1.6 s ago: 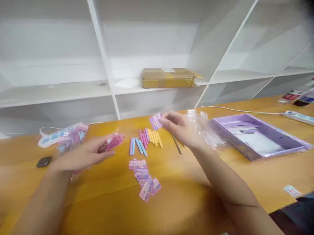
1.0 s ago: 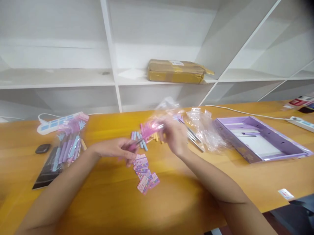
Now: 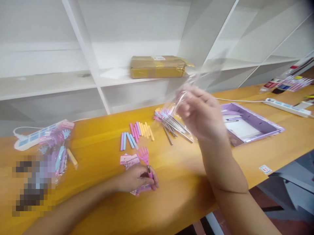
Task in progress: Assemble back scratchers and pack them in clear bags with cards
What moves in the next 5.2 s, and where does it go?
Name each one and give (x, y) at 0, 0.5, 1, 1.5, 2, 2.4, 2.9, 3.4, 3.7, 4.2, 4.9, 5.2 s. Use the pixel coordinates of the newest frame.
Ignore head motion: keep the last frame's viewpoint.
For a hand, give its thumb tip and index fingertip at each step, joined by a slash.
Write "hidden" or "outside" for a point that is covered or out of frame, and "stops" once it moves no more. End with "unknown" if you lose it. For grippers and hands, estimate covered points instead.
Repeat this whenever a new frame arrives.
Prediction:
pink back scratcher: (151, 154) (148, 154) (148, 153) (150, 156) (151, 158) (151, 157) (149, 156) (139, 143) (137, 149) (144, 169) (151, 180) (195, 153)
pink handle grip: (148, 165) (145, 165) (143, 164) (145, 166) (146, 166) (145, 165) (144, 164) hidden hidden hidden (124, 183) (89, 168)
clear plastic bag: (194, 85) (197, 110) (193, 113) (189, 115) (194, 113) (193, 117) (192, 116) hidden hidden hidden hidden hidden
right hand: (188, 91)/(188, 93) (207, 99)/(205, 98) unknown

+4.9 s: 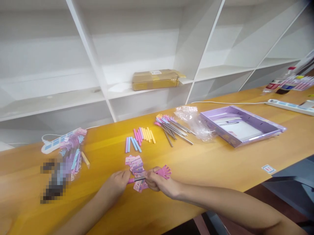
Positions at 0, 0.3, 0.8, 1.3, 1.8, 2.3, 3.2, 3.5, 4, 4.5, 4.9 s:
pink back scratcher: (152, 176) (187, 150) (178, 121) hidden hidden hidden hidden hidden hidden hidden hidden
pink handle grip: (129, 181) (100, 168) (126, 140) stops
blue back scratcher: hidden hidden hidden hidden (71, 154) (126, 193) (124, 191) (124, 191) (124, 190) (125, 189) (128, 189)
clear plastic bag: hidden hidden hidden hidden (72, 152) (124, 196) (122, 196) (122, 197) (122, 195) (122, 196) (124, 197)
left hand: (126, 177)/(125, 184) (100, 168)/(99, 172) (122, 142)/(120, 138) (84, 142)/(76, 140) (84, 139)/(84, 136) (139, 179)/(141, 162) (134, 177)/(139, 162) (135, 177)/(139, 163) (134, 176)/(138, 163) (133, 173)/(135, 177) (137, 175)/(138, 175)
right hand: (144, 174)/(157, 182) (178, 147)/(187, 159) (175, 119)/(173, 120) (169, 131)/(167, 132) (162, 138)/(161, 142) (138, 161)/(137, 154) (141, 157)/(141, 153) (145, 157)/(140, 162) (145, 154)/(148, 158) (147, 155)/(148, 160) (141, 168)/(138, 170)

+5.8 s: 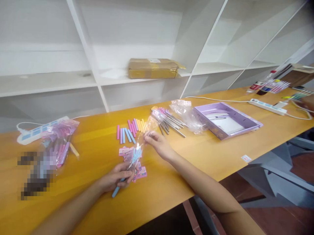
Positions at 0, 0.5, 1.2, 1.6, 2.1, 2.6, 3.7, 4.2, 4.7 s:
blue back scratcher: (128, 172) (129, 164) (140, 167) (143, 171) (144, 170) (145, 166) (171, 121) hidden hidden
blue handle grip: (118, 189) (122, 182) (133, 178) (129, 175) (125, 171) (121, 167) (118, 140) stops
clear plastic bag: (141, 144) (187, 105) hidden hidden hidden hidden hidden hidden hidden
purple back scratcher: hidden hidden hidden hidden hidden hidden hidden (60, 145) (128, 175)
clear plastic bag: hidden hidden hidden hidden hidden hidden hidden (61, 143) (128, 174)
pink printed card: hidden hidden hidden hidden hidden hidden hidden (64, 119) (152, 155)
left hand: (132, 172)/(136, 172) (129, 165)/(134, 168) (139, 190)/(136, 186) (130, 175)/(130, 178) (126, 174)/(128, 176) (117, 167)/(121, 170) (86, 140)/(85, 132) (70, 140)/(59, 131) unknown
right hand: (149, 134)/(148, 136) (188, 101)/(188, 99) (132, 172)/(139, 179) (130, 174)/(135, 183) (131, 170)/(137, 182) (136, 164)/(148, 173) (168, 117)/(168, 116) (161, 128)/(159, 129) (140, 146)/(140, 144)

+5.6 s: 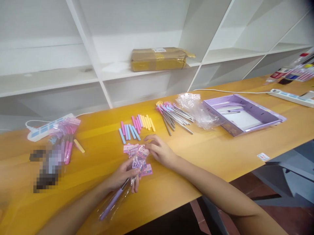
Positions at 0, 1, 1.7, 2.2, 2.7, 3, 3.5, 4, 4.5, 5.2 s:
purple back scratcher: (125, 185) (126, 180) (138, 165) (145, 163) (149, 177) (149, 174) (159, 170) (197, 102) (178, 118) hidden
purple handle grip: (111, 206) (110, 198) (128, 182) (135, 176) (132, 175) (130, 174) (127, 172) (115, 138) (123, 141) (123, 141)
clear plastic bag: (122, 188) (121, 187) (154, 138) (200, 106) hidden hidden hidden hidden hidden hidden
pink back scratcher: hidden hidden hidden hidden hidden hidden hidden (65, 148) (65, 148) (78, 156)
left hand: (141, 169)/(144, 160) (138, 171)/(141, 176) (138, 179)/(144, 176) (141, 171)/(146, 170) (133, 170)/(139, 159) (134, 168)/(135, 175) (124, 165)/(128, 172) (113, 137)/(104, 129) (103, 140)/(105, 132) (90, 143)/(89, 135)
right hand: (150, 148)/(144, 150) (147, 165)/(141, 161) (169, 115)/(167, 120) (199, 97)/(200, 91) (135, 180)/(144, 188) (135, 174)/(149, 182) (153, 166)/(167, 178) (191, 104)/(201, 108) (176, 115)/(176, 116) (153, 139)/(154, 140)

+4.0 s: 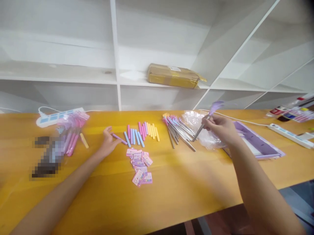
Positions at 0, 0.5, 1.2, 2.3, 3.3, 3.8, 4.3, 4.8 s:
purple back scratcher: (206, 120) (183, 131) hidden hidden hidden hidden hidden hidden
purple handle grip: (119, 138) (127, 143) stops
pink back scratcher: (73, 138) (73, 138) (84, 148) (133, 200) (136, 198) (146, 173) (144, 172) (159, 181)
clear plastic bag: hidden hidden (88, 143) (135, 183) (138, 174) (169, 145) (206, 111) hidden
pink printed card: hidden hidden (107, 124) (145, 164) hidden hidden hidden hidden
left hand: (119, 137)/(111, 127) (110, 138)/(112, 131) (97, 139)/(98, 130) (146, 176)/(147, 161) (145, 175)/(145, 168) (146, 183)/(148, 184) (146, 179)/(150, 180) (144, 185)/(150, 175)
right hand: (200, 121)/(209, 126) (182, 129)/(182, 129) (161, 146)/(161, 148) (152, 160)/(147, 159) (148, 170)/(145, 161) (179, 135)/(174, 139) (214, 110)/(214, 116) (149, 194)/(155, 197)

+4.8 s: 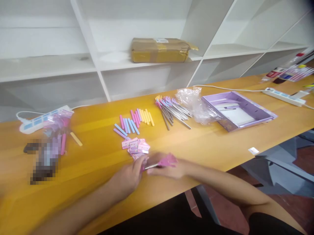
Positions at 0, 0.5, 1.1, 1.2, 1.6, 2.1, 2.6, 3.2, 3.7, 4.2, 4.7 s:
pink back scratcher: (155, 165) (153, 165) (154, 166) (155, 167) (159, 166) (157, 165) (167, 174) (173, 181) (168, 185) (175, 197) (174, 183)
left hand: (142, 171)/(147, 161) (138, 163)/(139, 165) (135, 160)/(134, 168) (134, 161)/(134, 169) (135, 161)/(136, 171) (134, 157)/(133, 166) (137, 162)/(137, 171) (139, 167)/(138, 175) (137, 169)/(138, 175) (146, 177)/(140, 183) (143, 171)/(141, 179)
right hand: (145, 180)/(151, 181) (138, 168)/(150, 173) (142, 164)/(156, 174) (144, 165)/(158, 175) (143, 165)/(157, 175) (140, 161)/(153, 171) (152, 168)/(167, 182) (156, 174)/(172, 183) (150, 179)/(166, 187) (157, 193)/(172, 199) (153, 182)/(168, 188)

